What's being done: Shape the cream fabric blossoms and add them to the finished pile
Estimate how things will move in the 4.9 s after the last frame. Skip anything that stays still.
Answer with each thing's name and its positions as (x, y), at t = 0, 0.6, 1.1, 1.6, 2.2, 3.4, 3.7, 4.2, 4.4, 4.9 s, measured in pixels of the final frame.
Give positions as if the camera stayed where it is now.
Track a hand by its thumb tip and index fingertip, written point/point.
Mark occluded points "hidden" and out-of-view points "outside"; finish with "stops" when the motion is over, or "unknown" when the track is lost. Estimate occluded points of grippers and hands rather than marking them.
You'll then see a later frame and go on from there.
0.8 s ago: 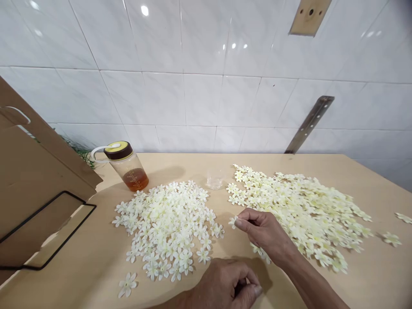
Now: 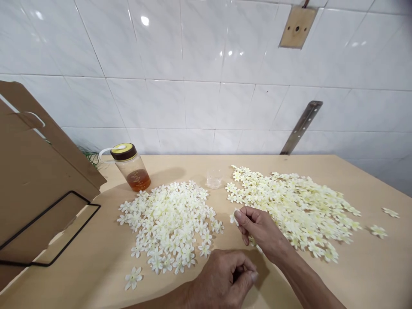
cream fabric blossom: (234, 217) (232, 221) (230, 219) (234, 216) (232, 217) (231, 222) (230, 223) (232, 222) (230, 221) (243, 204)
cream fabric blossom: hidden hidden hidden hidden hidden hidden hidden (221, 210) (206, 198) hidden
left hand: (255, 279)/(259, 285) (231, 223)/(228, 221) (227, 215)/(224, 220) (222, 210)/(220, 220) (217, 205)/(216, 216) (220, 210)/(217, 217) (228, 217)/(230, 229) (219, 208)/(219, 214) (207, 199)/(204, 199) (245, 262)/(246, 237)
right hand: (236, 214)/(243, 229) (235, 218)/(238, 234) (237, 221)/(237, 232) (239, 217)/(237, 226) (237, 215)/(235, 230) (231, 220)/(237, 233) (232, 220)/(236, 235) (235, 213)/(243, 234) (234, 215)/(241, 235) (248, 204)/(243, 203)

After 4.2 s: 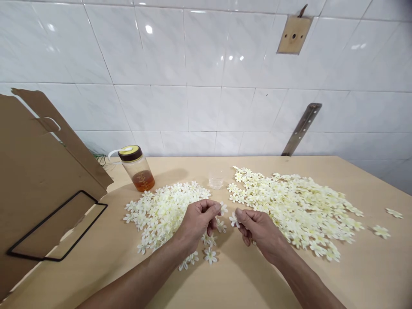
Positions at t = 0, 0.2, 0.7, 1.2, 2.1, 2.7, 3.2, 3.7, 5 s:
cream fabric blossom: (234, 220) (232, 219) (244, 203) (248, 202) hidden hidden hidden hidden (237, 216)
cream fabric blossom: (223, 209) (209, 197) hidden hidden hidden hidden hidden hidden hidden
left hand: (221, 206)/(221, 213) (209, 198)/(207, 198) (247, 258)/(248, 235) (214, 219)/(207, 208) (264, 240)/(263, 239) (251, 228)/(257, 227) (247, 227)/(254, 224) (247, 226)/(253, 224) (237, 210)/(238, 210)
right hand: (237, 211)/(244, 232) (236, 213)/(243, 233) (250, 202)/(244, 202) (253, 200)/(249, 200) (266, 196)/(261, 197) (276, 225)/(279, 236) (279, 245)/(282, 248) (281, 235)/(280, 244) (241, 193)/(240, 200)

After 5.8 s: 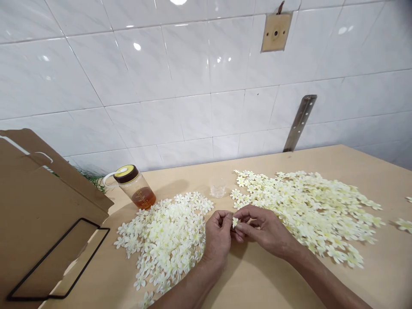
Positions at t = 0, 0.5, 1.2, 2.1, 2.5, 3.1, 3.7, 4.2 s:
cream fabric blossom: (235, 221) (237, 219) (240, 218) (236, 211) (239, 216) stops
left hand: (234, 212)/(235, 219) (237, 215)/(241, 221) (239, 216)/(243, 223) (237, 215)/(240, 219) (238, 215)/(240, 217) (234, 212)/(238, 226) (232, 211)/(237, 227) (235, 215)/(237, 223)
right hand: (240, 224)/(236, 223) (241, 213)/(239, 214) (242, 213)/(243, 221) (242, 214)/(241, 209) (242, 214)/(241, 217) (241, 215)/(241, 222) (238, 221)/(233, 222) (241, 215)/(236, 221)

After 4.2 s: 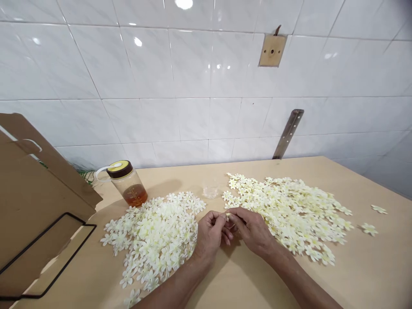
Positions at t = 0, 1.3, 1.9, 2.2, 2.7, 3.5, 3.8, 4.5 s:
right hand: (232, 215)/(226, 220) (228, 220)/(223, 212) (231, 216)/(236, 227) (233, 211)/(238, 227) (232, 213)/(229, 207) (237, 211)/(231, 204) (234, 214)/(239, 227) (234, 221)/(225, 205)

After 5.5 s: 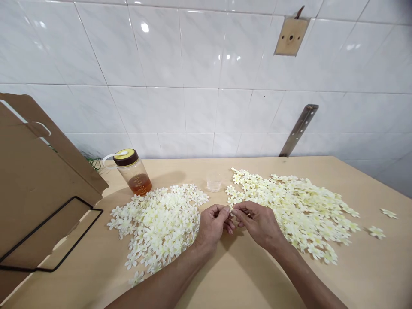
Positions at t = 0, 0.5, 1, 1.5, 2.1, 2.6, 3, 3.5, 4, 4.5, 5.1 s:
right hand: (236, 210)/(234, 212) (238, 210)/(234, 215) (239, 214)/(234, 216) (237, 212)/(234, 214) (239, 211)/(236, 215) (238, 211)/(236, 216) (235, 214)/(234, 213) (237, 211)/(235, 213) (243, 203)/(242, 214) (245, 202)/(246, 209) (250, 208)/(246, 198)

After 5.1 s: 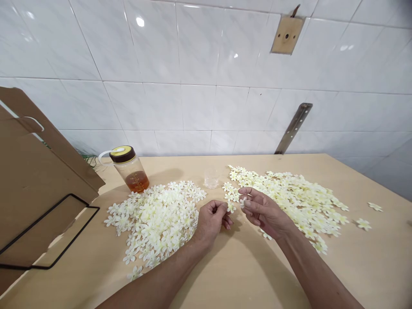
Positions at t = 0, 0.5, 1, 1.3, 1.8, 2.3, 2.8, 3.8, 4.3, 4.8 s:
cream fabric blossom: hidden hidden hidden hidden hidden hidden hidden (249, 202) (247, 206) (241, 211)
right hand: (246, 202)/(242, 194) (240, 196)/(242, 200) (239, 199)/(237, 201) (233, 208)/(233, 210) (236, 207)/(238, 218) (236, 207)/(233, 214) (236, 208)/(233, 211) (251, 202)/(250, 202) (251, 205)/(250, 204) (245, 214)/(240, 208)

